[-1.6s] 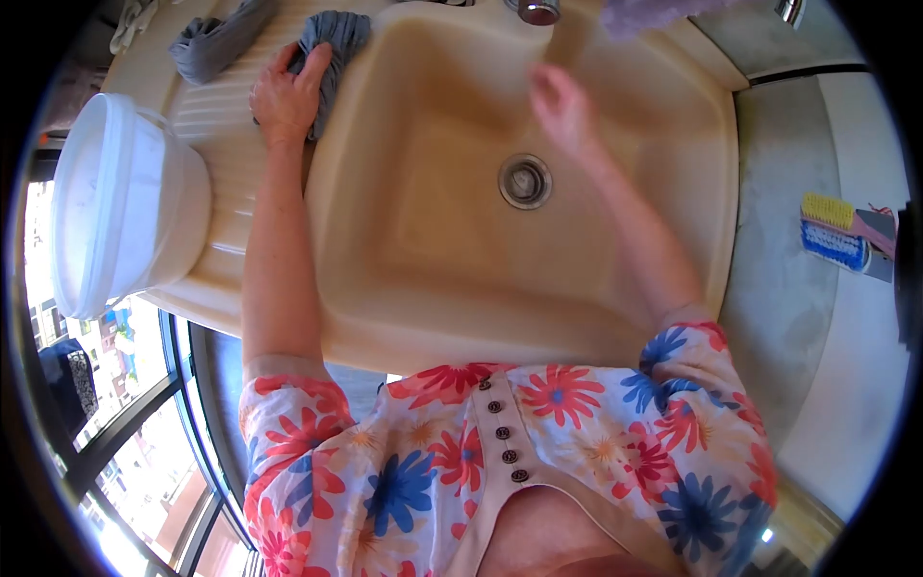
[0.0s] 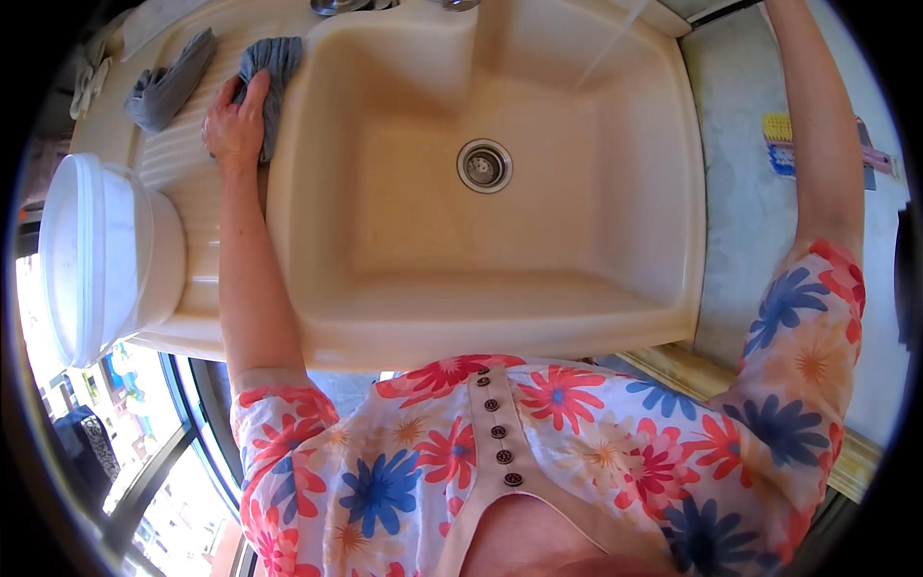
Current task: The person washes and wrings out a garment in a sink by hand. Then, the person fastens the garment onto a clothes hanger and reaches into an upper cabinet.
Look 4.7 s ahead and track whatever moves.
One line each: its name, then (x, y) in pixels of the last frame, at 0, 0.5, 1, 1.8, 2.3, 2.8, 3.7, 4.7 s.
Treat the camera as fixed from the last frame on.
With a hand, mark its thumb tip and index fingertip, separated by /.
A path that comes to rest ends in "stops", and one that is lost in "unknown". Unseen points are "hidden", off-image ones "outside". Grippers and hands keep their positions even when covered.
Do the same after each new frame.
gray-blue garment: (270, 79) (270, 79) (270, 79) (270, 79) (270, 79) (270, 79) (273, 77) (530, 121)
round metal drain cover: (337, 4) (337, 4) (337, 4) (337, 4) hidden hidden (483, 168) (493, 164)

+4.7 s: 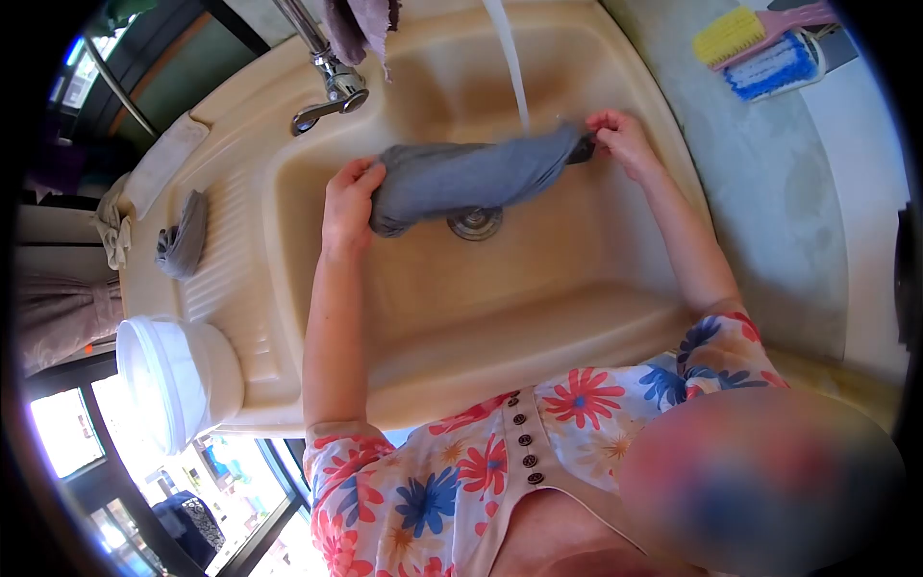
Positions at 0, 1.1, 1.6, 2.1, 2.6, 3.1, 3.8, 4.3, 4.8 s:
gray-blue garment: (473, 176) (480, 176) (454, 180) (468, 220) (421, 207) (474, 182) (458, 193) (473, 188) (445, 217)
left hand: (381, 164)/(380, 159) (401, 173)/(411, 203) (412, 161)/(415, 158) (443, 215)/(434, 206) (411, 187)/(432, 194) (415, 175)/(428, 194) (418, 178)/(437, 192) (429, 216)/(414, 209) (409, 194)/(421, 201)
right hand: (596, 135)/(586, 121) (538, 136)/(550, 129) (491, 156)/(495, 158) (485, 214)/(490, 198) (405, 241)/(418, 231) (488, 167)/(498, 147) (462, 192)/(474, 187) (514, 146)/(522, 146) (445, 203)/(451, 195)

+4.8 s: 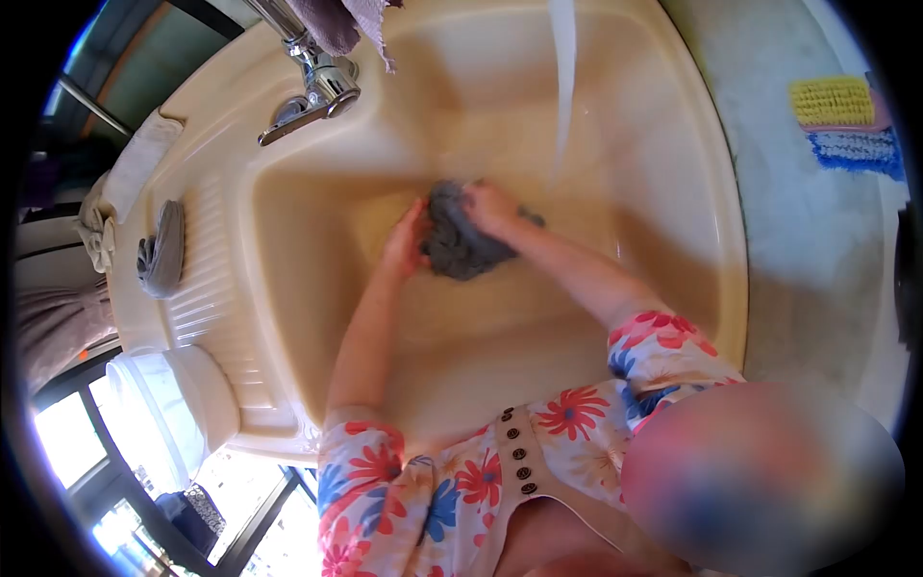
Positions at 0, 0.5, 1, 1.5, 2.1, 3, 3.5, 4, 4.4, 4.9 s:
gray-blue garment: (461, 234) (482, 204) (472, 213) (487, 197) (483, 341) (492, 256) (498, 257) (488, 237) (496, 223) (491, 261)
left hand: (419, 201)/(433, 207) (401, 190)/(404, 196) (401, 199)/(397, 194) (395, 266)/(399, 237) (170, 333)/(173, 298) (452, 213)/(440, 205) (431, 203)/(458, 203) (413, 186)/(443, 202) (419, 211)/(417, 213) (469, 209)/(470, 187)
right hand: (460, 208)/(466, 198) (547, 142)/(558, 138) (539, 157)/(547, 145) (486, 287)/(475, 275) (829, 224)/(823, 183) (507, 210)/(508, 188) (419, 255)/(428, 243) (485, 190)/(478, 188) (557, 142)/(568, 129) (501, 193)/(473, 163)

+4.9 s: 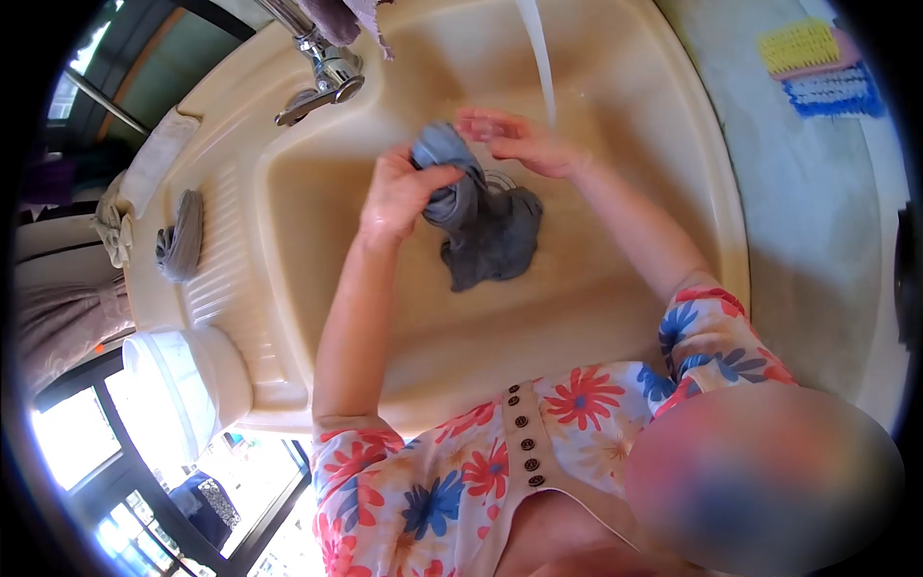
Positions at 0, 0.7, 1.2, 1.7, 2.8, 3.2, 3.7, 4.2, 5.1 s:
gray-blue garment: (479, 213) (489, 185) (444, 243) (479, 175) (509, 165) (431, 236) (512, 165) (444, 224) (477, 209)
left hand: (457, 169)/(458, 152) (432, 206)/(424, 197) (427, 211)/(447, 208) (423, 192)/(425, 192) (430, 190)/(434, 191) (437, 183)/(455, 178) (429, 183)/(429, 183) (433, 187)/(441, 185) (442, 187)/(448, 183)
right hand: (485, 155)/(461, 135) (539, 190)/(540, 177) (414, 313)/(394, 301) (531, 203)/(530, 184) (534, 168)/(534, 160) (422, 219)/(415, 203) (544, 185)/(544, 173) (451, 200)/(447, 183) (506, 199)/(506, 183)

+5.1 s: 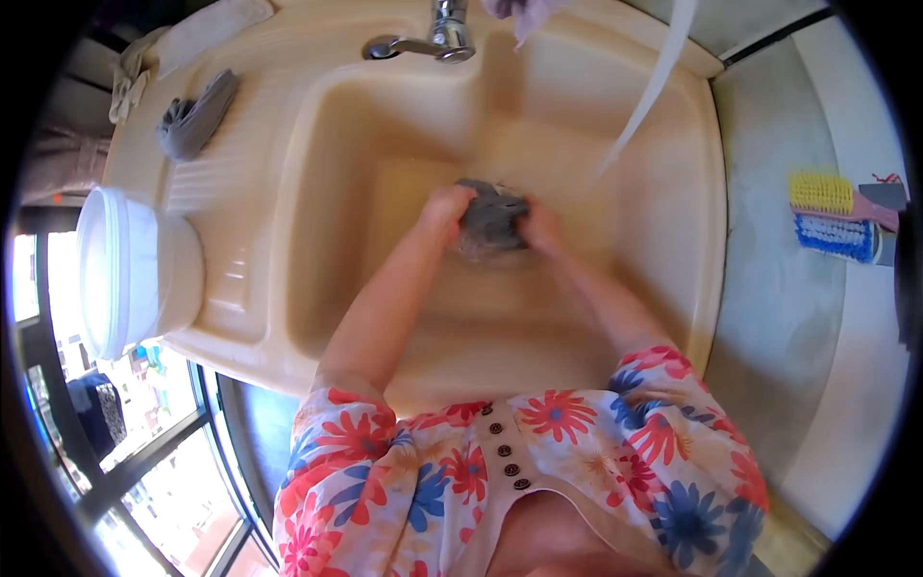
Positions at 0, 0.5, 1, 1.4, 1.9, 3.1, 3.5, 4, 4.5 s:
gray-blue garment: (492, 218) (572, 177) (579, 179) (593, 202) (587, 226) (572, 207) (572, 208) (591, 198) (550, 179)
chrome faucet with lever: (450, 38) (450, 38) (450, 38) (450, 38) (450, 38) (475, 36) stops
left hand: (476, 184)/(480, 183) (476, 185)/(478, 177) (485, 191)/(485, 184) (480, 191)/(481, 184) (478, 184)/(479, 177) (451, 43)/(442, 61) (449, 40)/(440, 57) (439, 42)/(428, 61) (481, 177)/(473, 174)
right hand: (518, 220)/(523, 206) (594, 219)/(599, 204) (616, 181)/(620, 165) (643, 147)/(645, 140) (620, 206)/(619, 194) (568, 274)/(570, 253) (567, 275)/(568, 254) (632, 185)/(629, 165) (571, 244)/(566, 228)

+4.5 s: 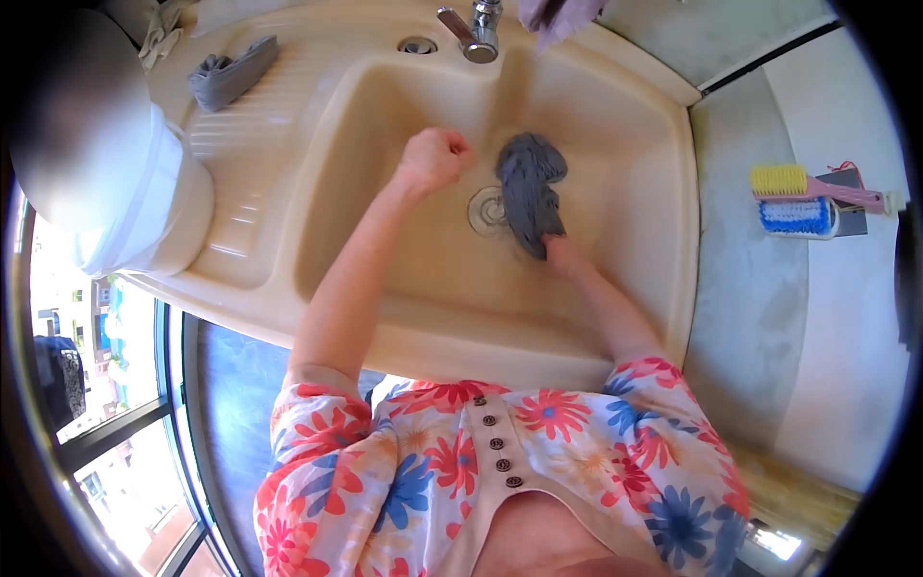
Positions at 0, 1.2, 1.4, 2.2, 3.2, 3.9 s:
gray-blue garment: (531, 190) (506, 190) (500, 198) (515, 185) (540, 185) (510, 203)
left hand: (473, 157)/(465, 158) (510, 169)/(510, 143) (507, 172)/(503, 144) (497, 125)/(517, 138) (541, 194)/(579, 209) (518, 221)/(494, 187)
right hand: (546, 252)/(543, 237) (487, 207)/(488, 155) (493, 212)/(485, 173) (531, 151)/(514, 148) (606, 127)/(541, 83) (503, 165)/(511, 165)

